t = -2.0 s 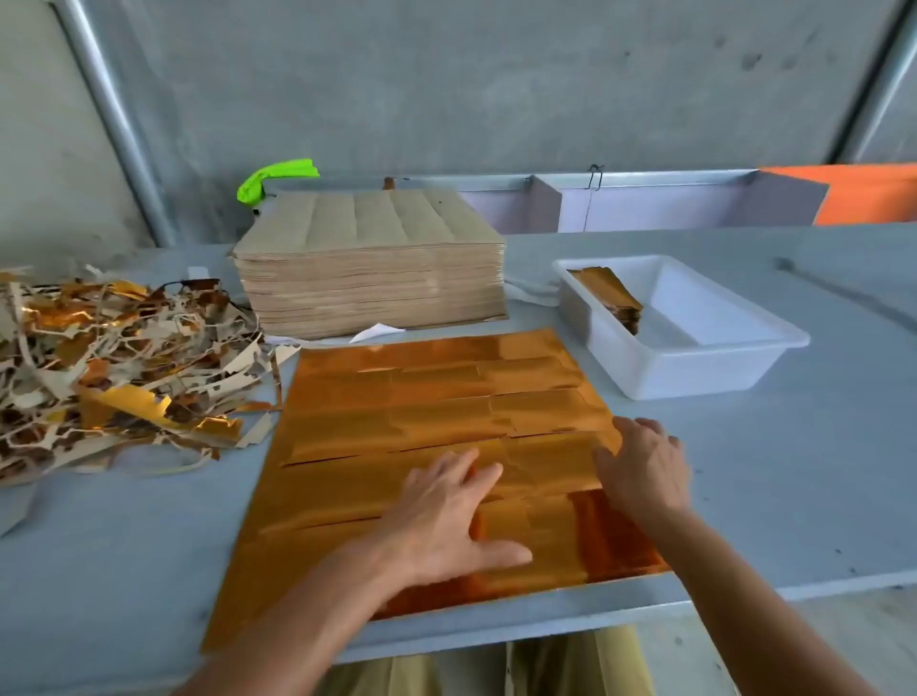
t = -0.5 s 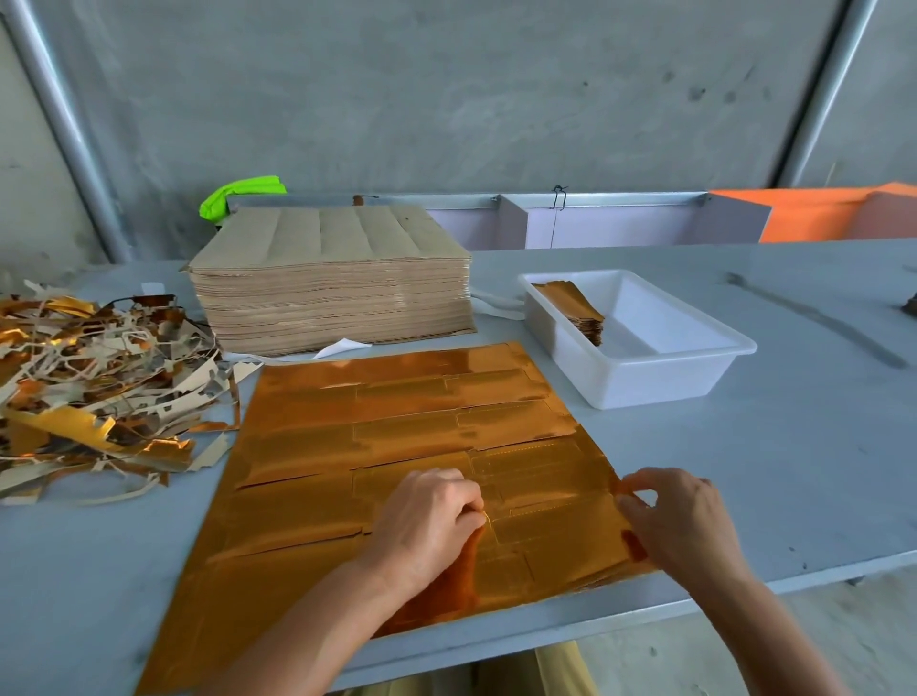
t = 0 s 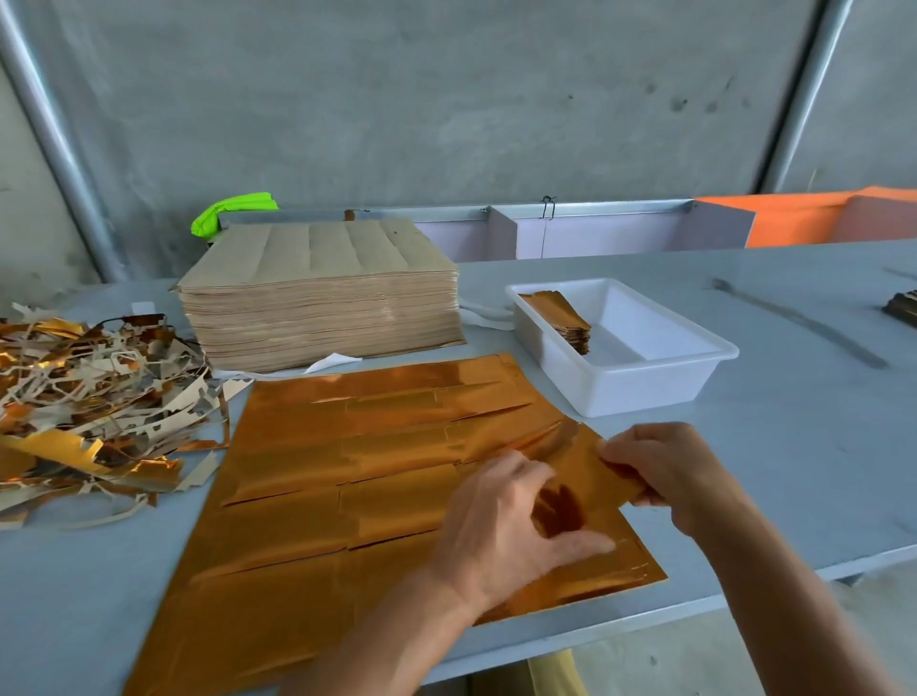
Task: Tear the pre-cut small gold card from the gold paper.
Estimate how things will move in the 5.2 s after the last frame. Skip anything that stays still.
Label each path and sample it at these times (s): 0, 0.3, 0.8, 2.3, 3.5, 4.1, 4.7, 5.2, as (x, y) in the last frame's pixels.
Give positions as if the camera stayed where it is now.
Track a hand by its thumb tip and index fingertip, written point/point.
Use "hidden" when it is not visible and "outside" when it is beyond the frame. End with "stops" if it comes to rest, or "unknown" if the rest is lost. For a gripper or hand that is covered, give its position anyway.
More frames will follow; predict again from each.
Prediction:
large pre-cut gold paper sheet: (380, 502) (374, 498) (366, 493) (361, 496) (359, 493) (361, 492) stops
bunch of small gold cards: hidden hidden hidden (546, 488) (635, 456) (524, 452) (531, 443) (507, 432)
left hand: (619, 541)/(566, 476) (567, 437)/(561, 474) (480, 402)/(500, 418) (439, 404)/(445, 433) (390, 392)/(382, 388) (481, 424)/(494, 439) (497, 420)/(506, 434) (470, 423)/(490, 431)
right hand: (594, 438)/(602, 457) (581, 387)/(555, 423) (503, 450)/(503, 441) (566, 459)/(578, 452) (678, 438)/(661, 433) (534, 441)/(513, 400) (540, 429)/(514, 408) (478, 459)/(491, 401)

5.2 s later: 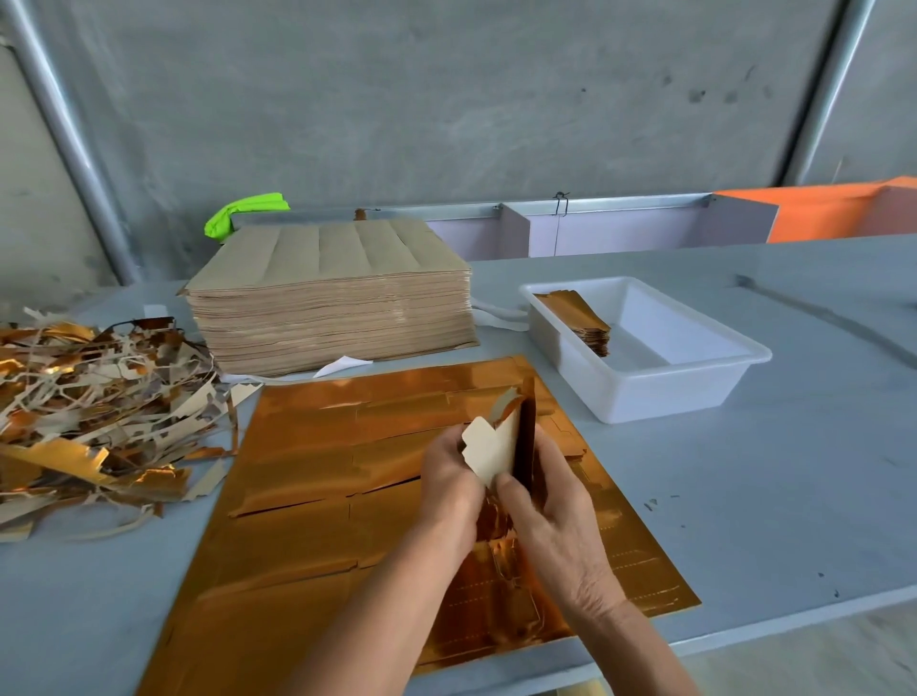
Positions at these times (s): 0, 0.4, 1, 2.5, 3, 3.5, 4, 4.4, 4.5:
large pre-cut gold paper sheet: (372, 502) (373, 502) (376, 501) (371, 494) (374, 494) (376, 493) (358, 479) stops
bunch of small gold cards: (526, 445) (533, 444) (645, 451) (594, 484) (607, 488) (633, 485) (622, 482) (615, 483) (613, 483)
left hand: (485, 434)/(507, 444) (494, 418)/(501, 432) (490, 415)/(465, 406) (456, 487)/(404, 508) (577, 530)/(484, 519) (473, 470)/(473, 478) (460, 481)/(418, 447) (418, 432)/(421, 441) (462, 458)/(443, 444)
right hand: (495, 475)/(508, 411) (544, 443)/(513, 446) (673, 447)/(656, 444) (619, 461)/(607, 463) (634, 479)/(616, 478) (663, 471)/(656, 470) (650, 471)/(636, 471) (645, 471)/(632, 472) (641, 470)/(627, 471)

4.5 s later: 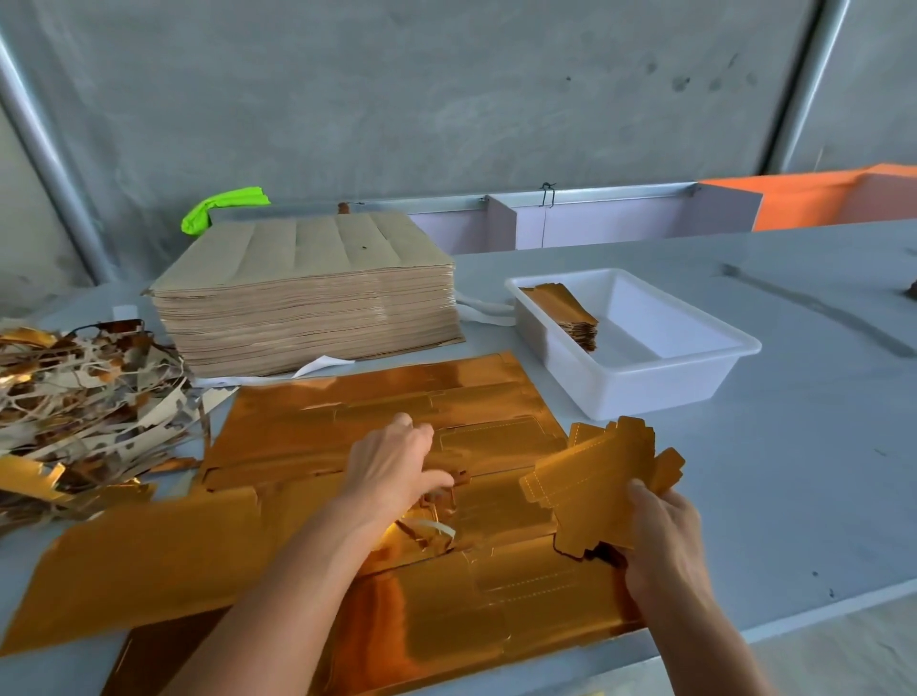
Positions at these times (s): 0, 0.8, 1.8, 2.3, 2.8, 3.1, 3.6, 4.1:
large pre-cut gold paper sheet: (330, 488) (333, 496) (331, 495) (335, 507) (343, 500) (346, 505) stops
bunch of small gold cards: (603, 484) (610, 482) (509, 462) (547, 412) (554, 402) (587, 432) (590, 412) (591, 428)
left hand: (447, 461)/(427, 447) (365, 366)/(367, 379) (370, 351)/(368, 371) (487, 487)/(462, 474) (488, 367)/(481, 367) (437, 377)/(435, 394) (487, 421)/(471, 388) (514, 457)/(516, 436)
right hand: (632, 470)/(617, 471) (636, 477)/(622, 479) (512, 414)/(501, 452) (540, 405)/(549, 409) (560, 390)/(553, 432) (609, 416)/(620, 390) (611, 406)/(616, 411) (616, 428)/(613, 419)

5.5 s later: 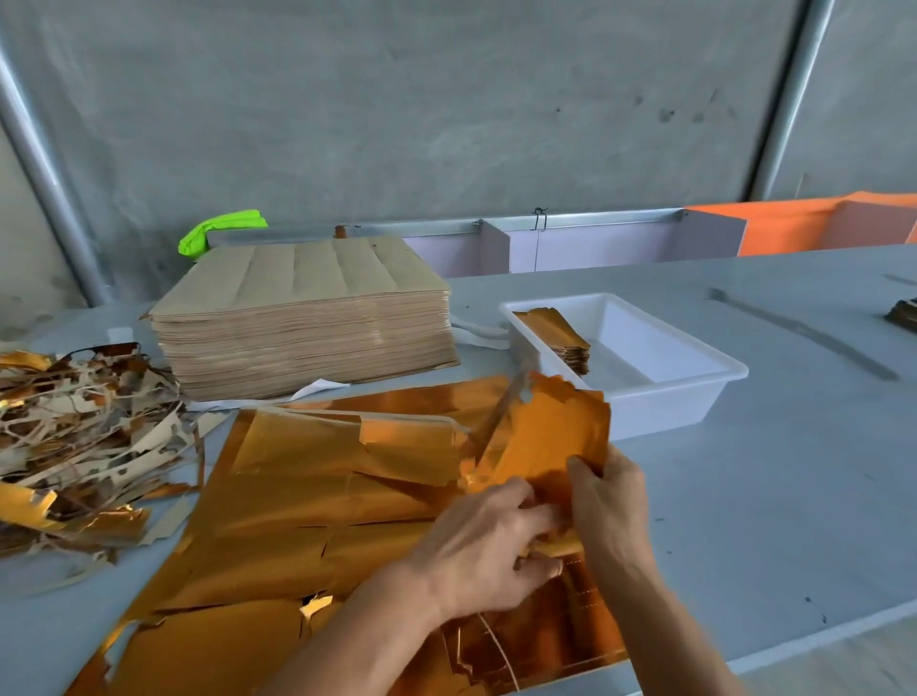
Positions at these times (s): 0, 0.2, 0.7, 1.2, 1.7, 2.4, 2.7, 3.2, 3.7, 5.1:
bunch of small gold cards: (547, 442) (561, 443) (543, 444) (591, 464) (622, 433) (593, 377) (571, 415) (564, 400) (586, 412) (521, 394)
left hand: (556, 540)/(568, 500) (496, 435)/(504, 420) (484, 423)/(487, 427) (535, 440)/(525, 432) (451, 372)/(454, 397) (461, 386)/(472, 401) (505, 408)/(499, 376) (538, 485)/(533, 459) (441, 431)/(426, 369) (384, 351)/(388, 363)
right hand: (576, 461)/(571, 474) (591, 438)/(571, 445) (570, 431)/(555, 429) (614, 463)/(606, 471) (653, 447)/(635, 454) (620, 382)/(605, 391) (600, 420)/(579, 420) (579, 414)/(548, 426) (611, 410)/(592, 420) (538, 395)/(527, 380)

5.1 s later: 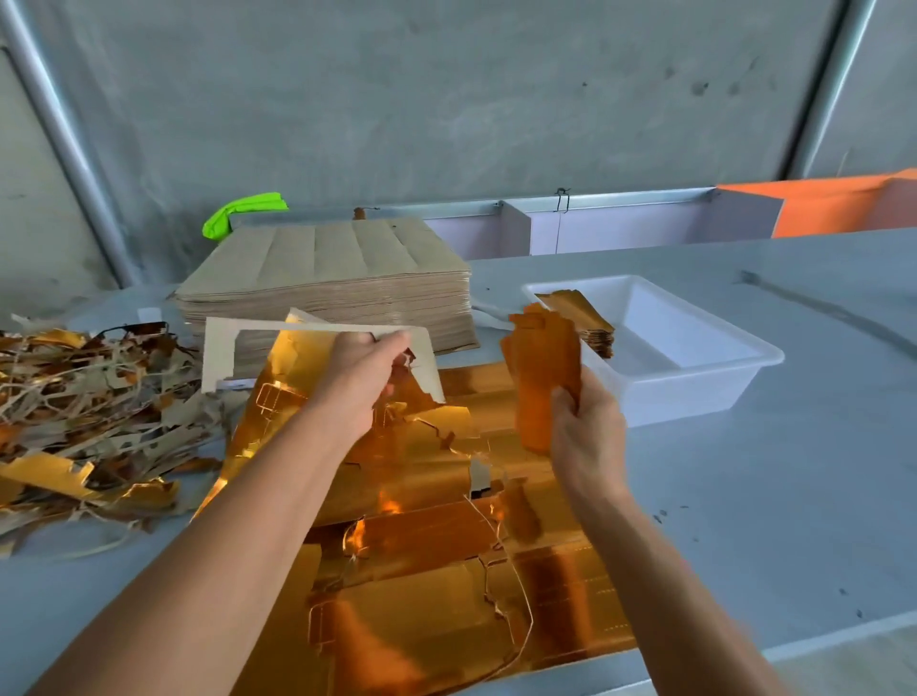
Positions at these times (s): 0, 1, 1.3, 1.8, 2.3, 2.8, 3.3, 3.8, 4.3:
large pre-cut gold paper sheet: (365, 517) (368, 507) (364, 525) (362, 524) (374, 509) (372, 508) (363, 516) (354, 537) (342, 549)
bunch of small gold cards: (545, 376) (525, 379) (541, 390) (550, 414) (543, 417) (512, 384) (473, 388) (531, 395) (525, 379)
L-shaped paper offcut strip: (308, 330) (232, 338) hidden hidden hidden hidden hidden hidden hidden
left hand: (405, 330)/(409, 343) (351, 323)/(376, 345) (298, 334)/(297, 336) (356, 413)/(351, 410) (432, 445)/(418, 393) (419, 357)/(414, 354) (452, 381)/(428, 392) (364, 399)/(359, 418) (469, 490)/(453, 449)
right hand: (562, 377)/(551, 362) (549, 371)/(529, 368) (563, 379)/(557, 373) (578, 401)/(577, 394) (567, 397)/(565, 391) (527, 379)/(506, 378) (461, 390)/(466, 395) (541, 390)/(548, 386) (528, 386)/(534, 381)

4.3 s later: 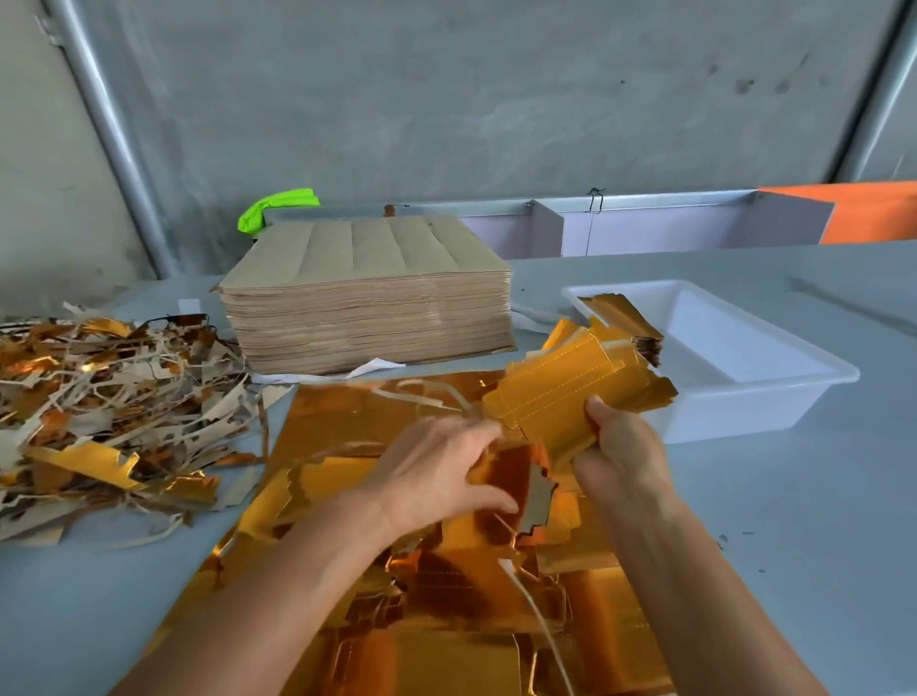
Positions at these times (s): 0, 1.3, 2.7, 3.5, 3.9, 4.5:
large pre-cut gold paper sheet: (387, 560) (363, 576) (322, 572) (325, 555) (316, 543) (279, 543)
bunch of small gold cards: (576, 387) (515, 418) (569, 446) (543, 449) (509, 463) (511, 473)
left hand: (519, 504)/(500, 458) (516, 420)/(477, 398) (320, 424)/(320, 426) (369, 501)/(371, 498) (374, 493)/(370, 500) (337, 512)/(337, 506)
right hand: (580, 396)/(584, 390) (518, 409)/(493, 418) (582, 424)/(572, 427) (556, 429)/(545, 435) (522, 441)/(501, 439) (524, 446)/(512, 446)

